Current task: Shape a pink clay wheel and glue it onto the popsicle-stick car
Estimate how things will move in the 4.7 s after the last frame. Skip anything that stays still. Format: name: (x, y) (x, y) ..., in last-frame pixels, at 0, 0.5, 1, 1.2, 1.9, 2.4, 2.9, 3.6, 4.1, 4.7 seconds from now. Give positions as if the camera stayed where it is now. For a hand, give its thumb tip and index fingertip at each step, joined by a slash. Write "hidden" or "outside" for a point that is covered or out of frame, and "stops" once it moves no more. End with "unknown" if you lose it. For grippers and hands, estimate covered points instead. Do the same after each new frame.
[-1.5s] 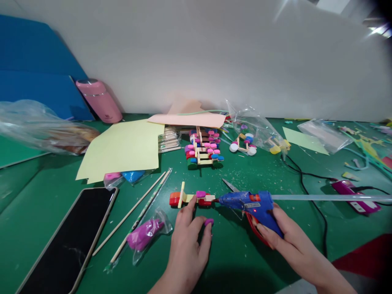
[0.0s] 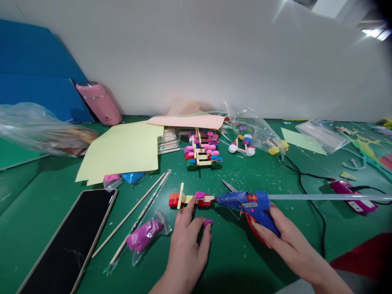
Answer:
blue hot glue gun: (252, 205) (256, 204) (253, 191) (263, 175) (260, 177) stops
small pink clay piece: (208, 222) (208, 222) (208, 221) (207, 221) (214, 221) (217, 215) (211, 198) stops
left hand: (206, 225)/(209, 225) (206, 225)/(210, 225) (206, 224)/(210, 224) (206, 225)/(210, 225) (214, 222)/(214, 227) (203, 211)/(214, 219) (206, 219)/(210, 220) (202, 222)/(207, 220) stops
right hand: (257, 223)/(250, 206) (260, 221)/(254, 207) (262, 205)/(259, 198) (271, 190)/(270, 182) (220, 233)/(215, 212) (218, 219)/(214, 211) (213, 203)/(208, 194) (212, 202)/(207, 194) (211, 203)/(207, 194) (211, 206)/(208, 190)

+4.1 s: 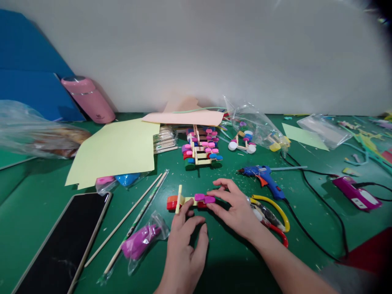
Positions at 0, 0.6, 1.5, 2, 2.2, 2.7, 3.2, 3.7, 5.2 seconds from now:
right hand: (211, 205)/(207, 196) (211, 208)/(207, 192) (210, 205)/(207, 196) (210, 205)/(207, 194) (214, 203)/(210, 191) (214, 198)/(209, 190) (210, 196)/(205, 187) (214, 190)/(209, 185) (219, 205)/(210, 194)

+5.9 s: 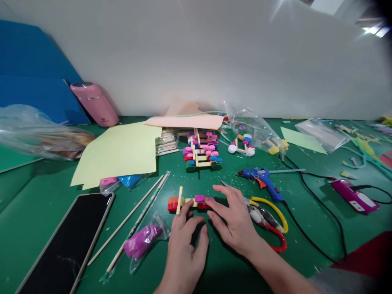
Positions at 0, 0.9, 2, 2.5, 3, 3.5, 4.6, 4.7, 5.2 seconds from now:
right hand: (214, 214)/(205, 201) (218, 211)/(210, 200) (216, 207)/(209, 197) (220, 210)/(211, 200) (221, 209)/(212, 199) (208, 217)/(215, 218) (313, 191)/(308, 194) (291, 192)/(294, 183) (209, 210)/(210, 180)

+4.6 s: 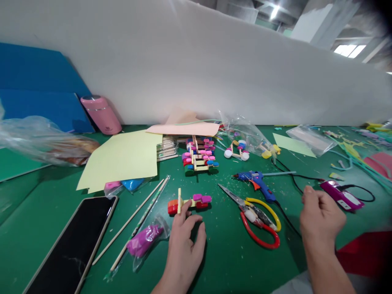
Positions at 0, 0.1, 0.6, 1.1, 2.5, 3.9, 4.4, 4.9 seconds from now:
blue hot glue gun: (254, 180) (254, 180) (254, 180) (254, 180) (254, 180) (256, 182) (269, 179) (269, 179)
small pink clay piece: (206, 198) (206, 198) (207, 201) (207, 204) (207, 207) stops
red-handled scissors: (251, 215) (251, 215) (251, 215) (251, 215) (251, 215) (251, 215) (251, 215) (270, 203)
yellow-handled cutters: (263, 214) (263, 214) (263, 214) (263, 214) (263, 214) (263, 214) (263, 214) (278, 200)
left hand: (201, 224)/(203, 222) (201, 224)/(204, 222) (201, 224)/(205, 222) (202, 225)/(206, 223) outside (156, 277)/(162, 266) (159, 276)/(166, 266) (157, 280)/(165, 273)
right hand: (299, 189)/(295, 192) (280, 191)/(283, 183) (207, 210)/(207, 182) (210, 210)/(205, 198) outside (262, 187)/(263, 185) (268, 199)/(268, 189) (270, 201)/(270, 191)

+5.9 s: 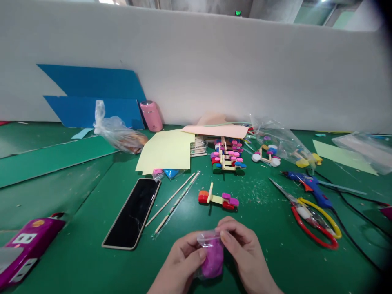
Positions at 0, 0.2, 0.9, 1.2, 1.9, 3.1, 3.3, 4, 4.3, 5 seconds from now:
small pink clay piece: (234, 202) (234, 202) (234, 202) (234, 202) (234, 202) (234, 202) (233, 201) (246, 178) stops
popsicle-stick car with red wheels: (218, 199) (218, 199) (218, 199) (218, 199) (218, 199) (218, 199) (218, 199) (231, 179) stops
small bag of magenta clay: (211, 256) (211, 245) (206, 265) (205, 262) (208, 270) (177, 185) (174, 178) (174, 178) (174, 178) (171, 180)
bare wooden chopstick: (170, 199) (170, 199) (170, 199) (170, 199) (170, 199) (170, 199) (170, 199) (170, 199) (170, 199) (179, 187)
chopstick in clear wrapper: (177, 203) (177, 203) (177, 203) (177, 203) (177, 203) (177, 203) (177, 203) (177, 203) (177, 203) (186, 201)
left hand: (209, 249)/(215, 236) (210, 250)/(211, 226) (203, 236)/(206, 249) (201, 228)/(196, 250) (206, 251)/(200, 270) (190, 174)/(188, 171) (184, 195)/(181, 184) (184, 214)/(185, 203) (180, 212)/(185, 202) (184, 203)/(177, 197)
right hand: (222, 233)/(217, 237) (220, 234)/(215, 235) (204, 250)/(212, 255) (206, 246)/(210, 255) (214, 253)/(214, 261) (243, 212)/(244, 195) (230, 210)/(230, 190) (240, 184)/(238, 175) (244, 185)/(245, 171) (223, 209)/(220, 201)

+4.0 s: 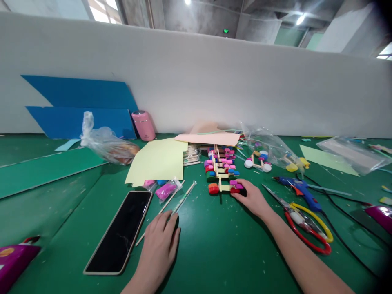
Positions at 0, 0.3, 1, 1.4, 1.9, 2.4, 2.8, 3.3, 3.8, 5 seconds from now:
bare wooden chopstick: (160, 212) (160, 212) (172, 199) (173, 219) stops
chopstick in clear wrapper: (176, 210) (176, 210) (179, 214) (176, 220) stops
black smartphone: (121, 231) (121, 231) (121, 231) (121, 231) (121, 231) (121, 229) (125, 231) (130, 231) (128, 235) (145, 232)
left hand: (178, 229)/(179, 216) (173, 226)/(178, 215) (177, 216)/(170, 210) (151, 213)/(143, 202) (159, 195)/(155, 184) (144, 213)/(129, 196) (145, 215)/(132, 196) (141, 237)/(115, 220) (133, 247)/(107, 232) (132, 252)/(123, 237)
right hand: (234, 192)/(232, 183) (238, 193)/(239, 179) (218, 220)/(214, 212) (216, 225)/(212, 217) (214, 224)/(210, 216) (214, 224)/(210, 217) (212, 225)/(208, 217) (212, 226)/(208, 220) (211, 226)/(207, 219) (146, 246)/(153, 217)

